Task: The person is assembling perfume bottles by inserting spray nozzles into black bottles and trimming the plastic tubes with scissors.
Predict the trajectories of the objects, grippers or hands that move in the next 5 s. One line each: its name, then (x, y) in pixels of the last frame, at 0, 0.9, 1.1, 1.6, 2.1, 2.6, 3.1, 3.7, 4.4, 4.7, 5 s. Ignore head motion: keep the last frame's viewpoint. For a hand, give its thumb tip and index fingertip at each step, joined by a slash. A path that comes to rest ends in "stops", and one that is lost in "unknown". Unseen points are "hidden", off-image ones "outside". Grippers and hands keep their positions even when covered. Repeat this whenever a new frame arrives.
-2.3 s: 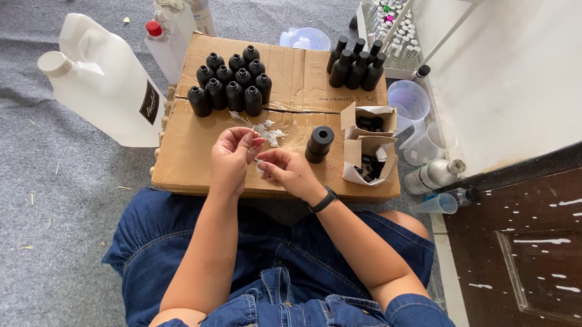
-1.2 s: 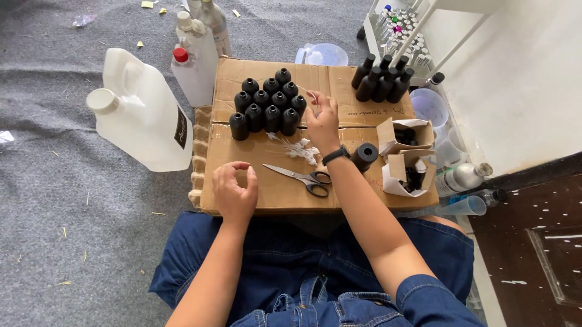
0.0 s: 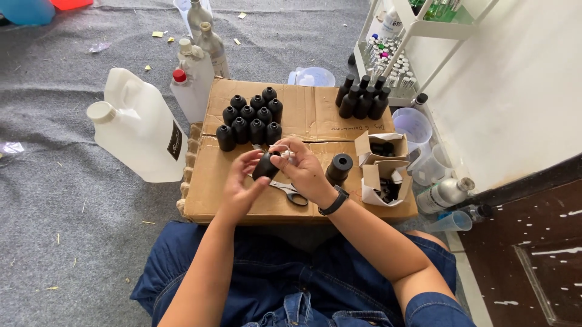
black perfume bottle: (266, 166) (277, 157) (275, 158) (277, 164) (285, 173) (287, 181) (288, 185) stops
white spray nozzle with plastic tube: (287, 156) (344, 139) (353, 137) (344, 145) (322, 160) (319, 165) (314, 171) (308, 174) stops
left hand: (273, 179)/(258, 151) (292, 165)/(282, 148) (292, 167)/(282, 149) (295, 172)/(285, 154) (298, 177)/(297, 169) (294, 170)/(300, 176) (293, 170)/(296, 184) (287, 171)/(291, 186) (287, 172)/(289, 186) (290, 174)/(290, 184) (292, 176)/(294, 183)
right hand: (273, 156)/(274, 148) (344, 143)/(348, 136) (349, 144)/(355, 129) (341, 148)/(345, 138) (325, 161)/(325, 153) (322, 162)/(321, 158) (315, 171)/(315, 166) (309, 175)/(309, 169) (304, 175)/(306, 169) (306, 172)/(306, 172) (307, 169)/(307, 177)

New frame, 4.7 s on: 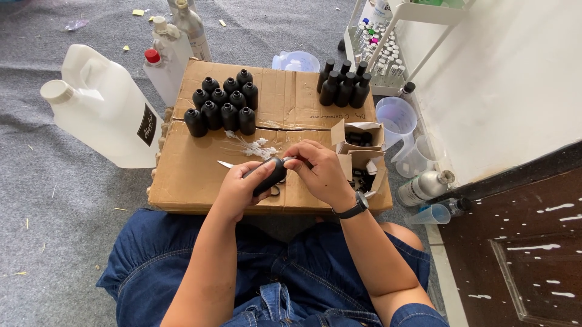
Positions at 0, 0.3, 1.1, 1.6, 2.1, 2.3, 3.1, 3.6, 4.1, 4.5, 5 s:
left hand: (269, 161)/(270, 172) (271, 163)/(274, 171) (273, 156)/(274, 176) (271, 155)/(276, 173) (272, 157)/(275, 171) (276, 161)/(275, 171) (260, 153)/(266, 177) (266, 160)/(269, 182) (275, 165)/(276, 173) (286, 178)/(278, 170) (286, 182)/(274, 163)

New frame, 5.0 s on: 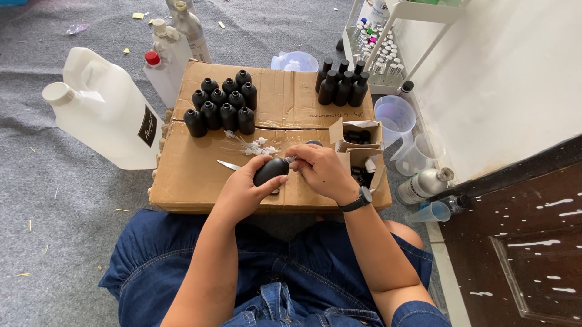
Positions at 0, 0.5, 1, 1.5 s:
left hand: (285, 179)/(273, 161) (265, 152)/(275, 180) (275, 159)/(283, 173) (287, 182)/(279, 155)
right hand: (292, 159)/(286, 156) (293, 164)/(289, 158) (293, 160)/(291, 157) (319, 149)/(323, 114)

